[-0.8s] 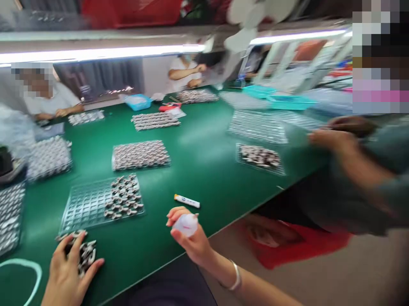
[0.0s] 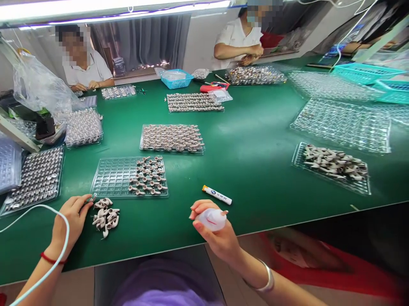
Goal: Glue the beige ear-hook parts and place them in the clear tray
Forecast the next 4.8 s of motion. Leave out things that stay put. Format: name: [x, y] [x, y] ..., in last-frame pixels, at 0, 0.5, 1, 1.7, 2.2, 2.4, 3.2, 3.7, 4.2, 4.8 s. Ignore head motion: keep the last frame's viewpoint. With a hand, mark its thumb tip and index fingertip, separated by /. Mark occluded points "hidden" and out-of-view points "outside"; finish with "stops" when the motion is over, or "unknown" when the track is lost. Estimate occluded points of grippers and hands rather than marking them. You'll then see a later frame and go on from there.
translucent glue bottle with needle tip: [212, 219] [212, 217] [199, 234] [178, 259] [179, 256] [180, 254] [172, 249] [172, 249] [174, 248] [159, 275]
beige ear-hook part: [91, 198] [98, 199] [107, 227] [154, 259] [154, 259] [154, 258] [138, 237] [138, 237] [138, 238] [147, 260]
left hand: [91, 202]/[91, 198] [99, 200]/[97, 199] [103, 229]/[108, 223] [154, 264]/[162, 268] [154, 265]/[164, 265] [154, 264]/[164, 264] [135, 242]/[138, 234] [135, 242]/[139, 234] [135, 243]/[139, 234] [150, 266]/[154, 269]
right hand: [195, 220]/[197, 217] [195, 216]/[197, 214] [177, 236]/[183, 231] [157, 269]/[163, 253] [157, 269]/[165, 252] [157, 268]/[165, 249] [171, 261]/[166, 239] [169, 260]/[165, 238] [173, 260]/[167, 238] [162, 263]/[157, 261]

